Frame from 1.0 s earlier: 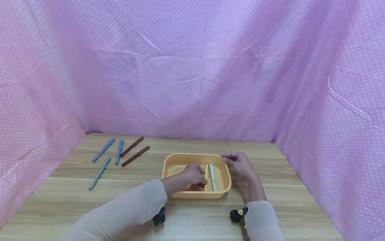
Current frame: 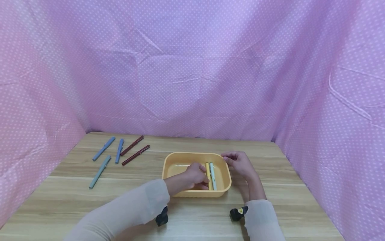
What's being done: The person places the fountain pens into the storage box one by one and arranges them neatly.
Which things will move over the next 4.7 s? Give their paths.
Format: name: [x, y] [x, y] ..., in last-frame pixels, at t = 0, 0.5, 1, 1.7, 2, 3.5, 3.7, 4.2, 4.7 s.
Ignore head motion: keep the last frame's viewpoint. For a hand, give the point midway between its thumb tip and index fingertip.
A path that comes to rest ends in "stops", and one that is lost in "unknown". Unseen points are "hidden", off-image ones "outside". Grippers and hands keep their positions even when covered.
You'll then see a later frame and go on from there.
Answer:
left hand: [207, 180] [207, 179] [204, 176] [198, 168] [193, 162] [160, 149] [154, 147] [143, 146] [135, 144]

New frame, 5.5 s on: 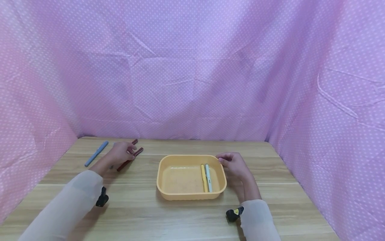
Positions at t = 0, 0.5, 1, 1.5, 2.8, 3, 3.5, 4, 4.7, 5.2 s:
dark red fountain pen: [131, 159] [131, 160] [134, 156] [138, 152] [141, 151] [142, 150] [147, 150] [151, 150] [158, 151] [163, 153]
left hand: [132, 154] [132, 157] [136, 153] [139, 149] [143, 146] [144, 146] [148, 146] [152, 146] [160, 147] [165, 148]

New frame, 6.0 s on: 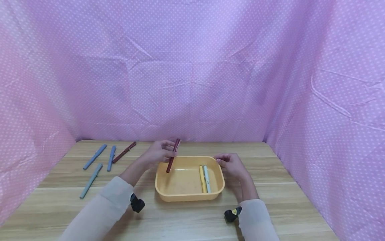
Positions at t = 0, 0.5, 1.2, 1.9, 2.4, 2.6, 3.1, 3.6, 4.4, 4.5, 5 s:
dark red fountain pen: [173, 156] [177, 159] [186, 168] [191, 175] [194, 178] [194, 179] [195, 180] stops
left hand: [174, 151] [179, 154] [187, 164] [193, 172] [195, 178] [195, 179] [196, 179] [196, 179] [196, 179] [196, 179] [191, 175]

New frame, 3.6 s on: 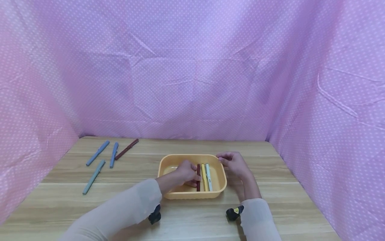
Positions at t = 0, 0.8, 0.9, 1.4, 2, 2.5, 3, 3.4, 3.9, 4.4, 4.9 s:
left hand: [198, 177] [198, 178] [197, 177] [193, 173] [188, 166] [177, 159] [165, 155] [151, 154] [135, 150] [122, 147] [120, 145]

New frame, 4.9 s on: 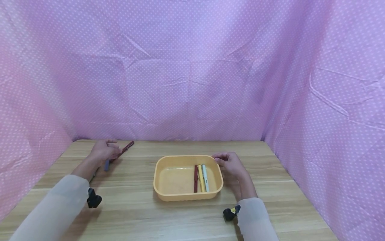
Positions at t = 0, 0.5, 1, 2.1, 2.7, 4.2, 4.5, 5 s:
dark red fountain pen: [122, 151] [122, 151] [122, 151] [125, 152] [126, 150] [141, 145] [145, 143] [150, 143]
left hand: [114, 147] [116, 146] [118, 150] [123, 153] [123, 152] [140, 145] [143, 143] [148, 143]

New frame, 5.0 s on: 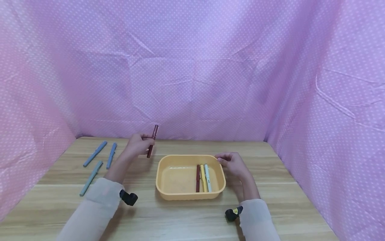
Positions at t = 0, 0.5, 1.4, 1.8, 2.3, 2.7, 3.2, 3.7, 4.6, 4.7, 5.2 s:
dark red fountain pen: [152, 141] [157, 142] [166, 148] [171, 152] [178, 158] [181, 162] [184, 163] [188, 168] [189, 174] stops
left hand: [150, 141] [154, 141] [165, 149] [170, 153] [177, 159] [181, 163] [184, 165] [187, 169] [189, 176] [189, 177] [191, 180]

